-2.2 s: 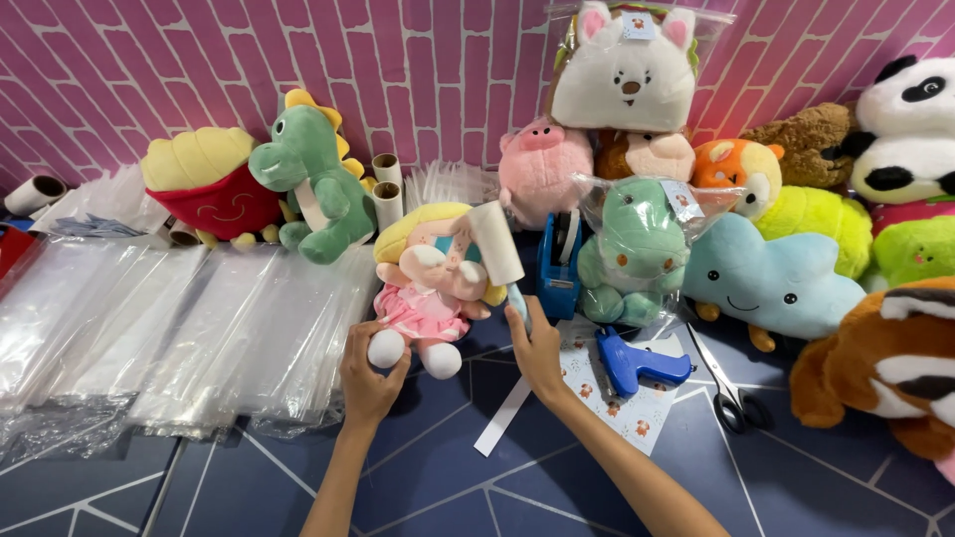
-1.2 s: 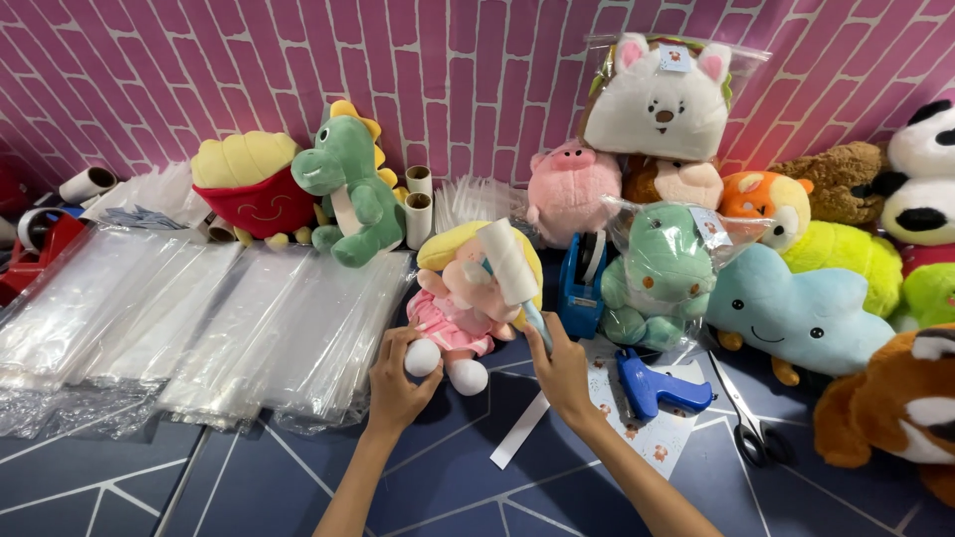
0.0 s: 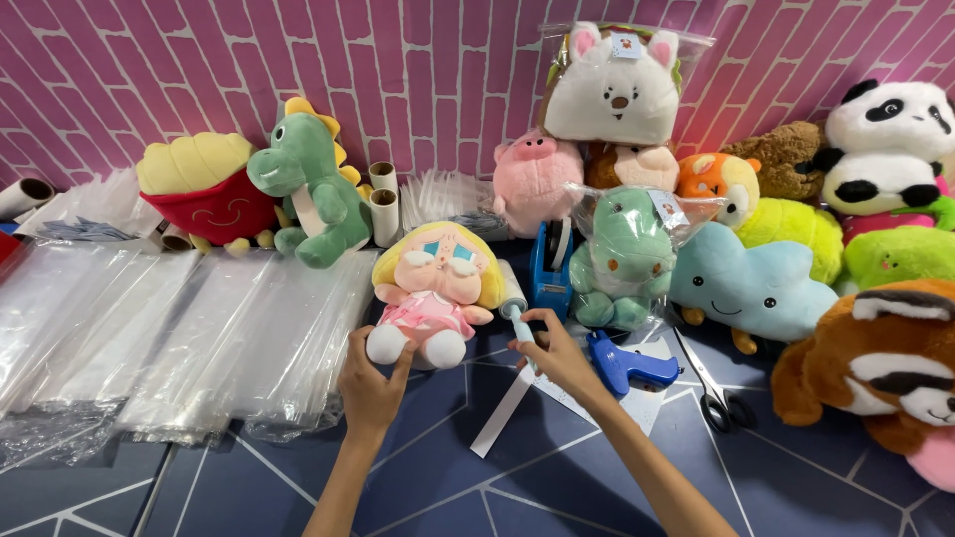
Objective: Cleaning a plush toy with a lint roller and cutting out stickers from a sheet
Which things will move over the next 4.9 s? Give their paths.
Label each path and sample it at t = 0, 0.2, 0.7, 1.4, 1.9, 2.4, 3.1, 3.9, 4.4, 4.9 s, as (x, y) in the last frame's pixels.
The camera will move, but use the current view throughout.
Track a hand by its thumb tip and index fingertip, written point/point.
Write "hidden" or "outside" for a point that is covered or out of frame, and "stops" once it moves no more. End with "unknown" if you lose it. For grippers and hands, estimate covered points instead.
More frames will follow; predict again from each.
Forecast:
lint roller with light blue handle: (512, 301) (511, 284) (506, 237) (505, 226) (517, 227) stops
sheet of dog stickers: (615, 406) (615, 406) (615, 406) (615, 406) (615, 406) (615, 406) (615, 406) (606, 390) (562, 388) (554, 390)
blue tagging gun: (624, 364) (624, 364) (624, 364) (624, 364) (624, 364) (624, 364) (624, 364) (645, 374) (653, 366) (684, 371)
left hand: (414, 344)/(378, 334) (407, 338)/(373, 330) (426, 349)/(397, 328) (429, 345)/(399, 327) (395, 336)/(381, 310) (390, 335)/(371, 309) (451, 387)/(423, 357) (540, 430)/(547, 399) (524, 432)/(523, 399) (517, 434)/(513, 390)
right hand: (517, 345)/(523, 319) (526, 309)/(519, 290) (519, 205)/(527, 204) (500, 182)/(520, 183) (502, 211)/(531, 211) (595, 317)/(599, 286) (659, 398)/(663, 366) (653, 404)/(643, 371) (633, 396)/(628, 368) (573, 384)/(582, 355)

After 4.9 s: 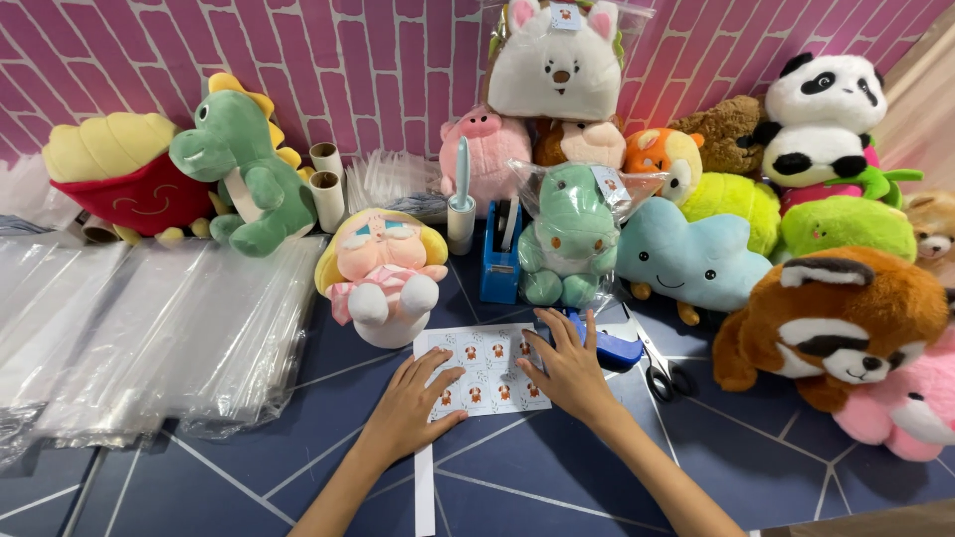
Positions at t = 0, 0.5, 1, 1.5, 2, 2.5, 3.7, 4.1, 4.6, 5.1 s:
sheet of dog stickers: (483, 370) (487, 371) (490, 375) (491, 374) (489, 376) (489, 378) (524, 338) (534, 318) (521, 324) (516, 315)
left hand: (464, 414)/(460, 371) (478, 407)/(450, 342) (468, 400)/(437, 340) (415, 367)/(424, 345) (460, 405)/(449, 360) (466, 420)/(448, 361) (453, 397)/(458, 352) (455, 389)/(442, 338) (445, 378)/(445, 365) (447, 379)/(445, 360)
right hand: (519, 362)/(528, 333) (502, 371)/(536, 320) (503, 377)/(535, 323) (503, 378)/(533, 324) (519, 346)/(544, 330) (516, 349)/(544, 331) (582, 316)/(594, 301) (603, 311)/(618, 299) (589, 312)/(600, 288) (573, 321)/(572, 301)

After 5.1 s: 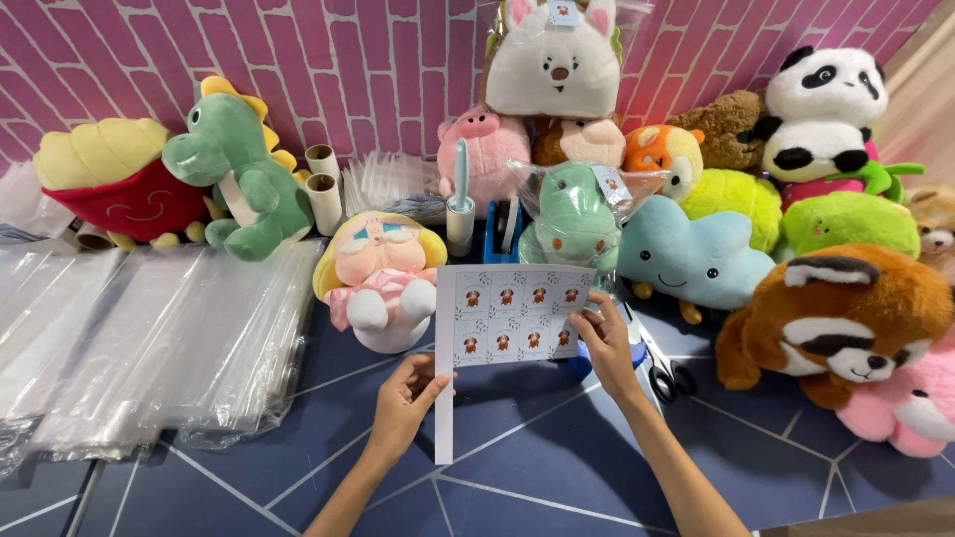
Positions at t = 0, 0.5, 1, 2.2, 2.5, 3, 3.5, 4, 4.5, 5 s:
sheet of dog stickers: (516, 315) (543, 288) (521, 301) (539, 341) (538, 343) (538, 346) (538, 346) (541, 348) (547, 357) (547, 356)
black-handled scissors: (660, 364) (660, 364) (660, 364) (660, 364) (668, 378) (628, 399) (530, 413) (519, 410) stops
left hand: (447, 381)/(445, 362) (450, 388)/(452, 371) (453, 386)/(445, 357) (453, 389)/(453, 357) (453, 390)/(453, 357) (451, 387)/(454, 362) (449, 390)/(450, 366) (451, 391)/(455, 370) (456, 397)/(464, 373) (458, 398)/(464, 372)
right hand: (575, 321)/(573, 300) (595, 310)/(598, 288) (585, 312)/(580, 291) (680, 400)/(698, 385) (694, 405)/(709, 403) (652, 418)/(638, 417) (558, 424)/(572, 442) (542, 415)/(544, 435) (534, 423)/(541, 430) (531, 426)/(541, 435)

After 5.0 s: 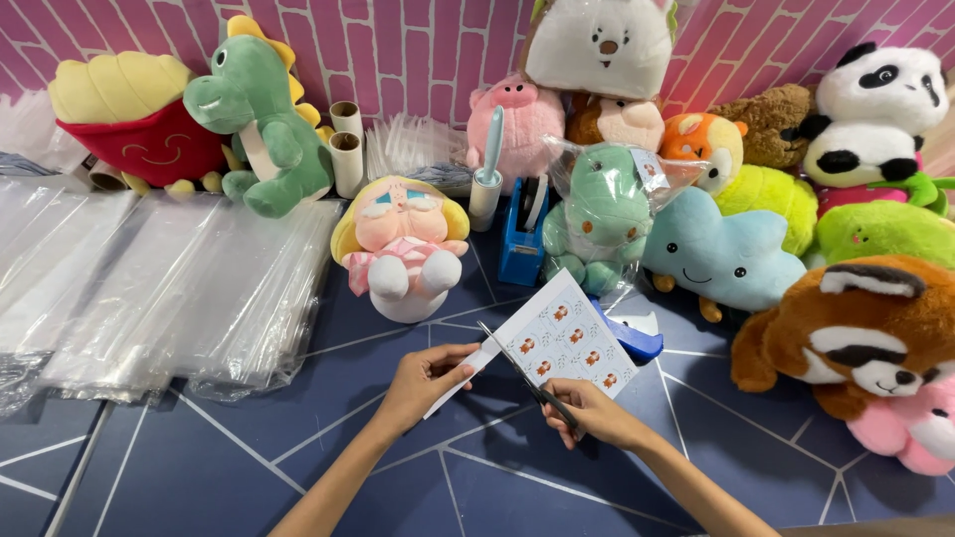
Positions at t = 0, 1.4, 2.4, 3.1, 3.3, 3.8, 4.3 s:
sheet of dog stickers: (566, 340) (554, 349) (486, 279) (375, 288) (356, 283) (411, 299) (420, 303)
black-handled scissors: (536, 388) (584, 359) (595, 307) (520, 337) (498, 365) (486, 370) (491, 370)
white paper strip: (455, 380) (480, 330) (480, 330) (480, 330) (480, 330) hidden hidden
left hand: (472, 374)/(479, 348) (503, 338)/(501, 319) (474, 368)/(470, 327) (435, 330)/(433, 321) (426, 325)/(418, 309) (464, 349)/(457, 337) (470, 355)/(462, 349)
right hand: (541, 408)/(551, 418) (598, 382)/(579, 390) (553, 314)/(554, 313) (496, 374)/(501, 358) (474, 395)/(487, 371) (470, 403)/(459, 356) (473, 403)/(471, 380)

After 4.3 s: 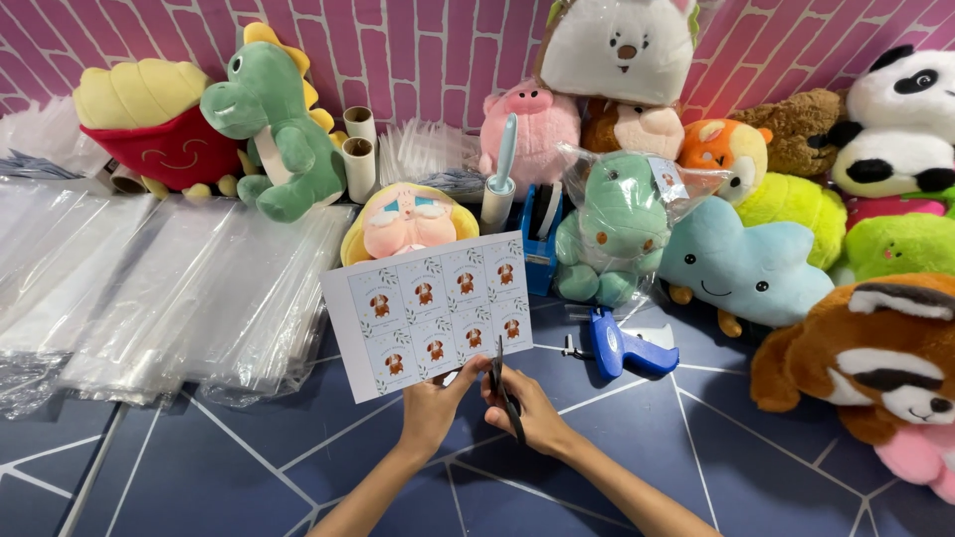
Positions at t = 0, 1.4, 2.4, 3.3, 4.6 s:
right hand: (483, 418)/(482, 393) (486, 419)/(487, 401) (485, 419)/(488, 403) (482, 417)/(492, 410) (481, 414)/(493, 414)

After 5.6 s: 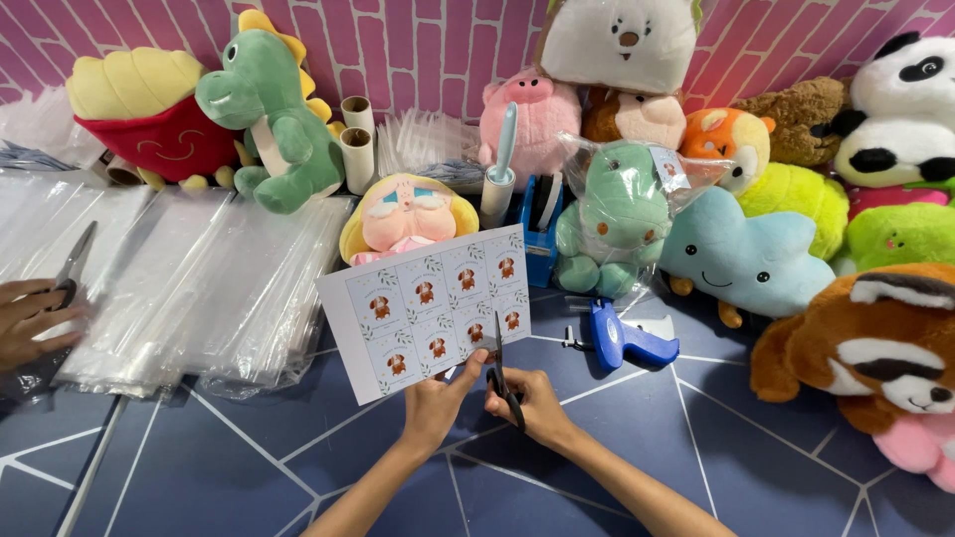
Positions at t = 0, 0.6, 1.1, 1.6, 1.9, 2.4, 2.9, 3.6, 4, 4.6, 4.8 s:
sheet of dog stickers: (430, 312) (426, 312) (428, 314) (428, 314) (428, 314) (428, 314) (428, 314) (426, 316) (426, 316) (446, 322) (448, 323)
left hand: (482, 364)/(469, 343) (482, 365)/(470, 346) (482, 365)/(475, 351) (483, 366)/(474, 346) (483, 366)/(472, 343) (483, 367)/(469, 339) (484, 368)/(460, 330) (484, 368)/(463, 334) (486, 369)/(460, 332) (494, 376)/(483, 352) (497, 377)/(487, 355)

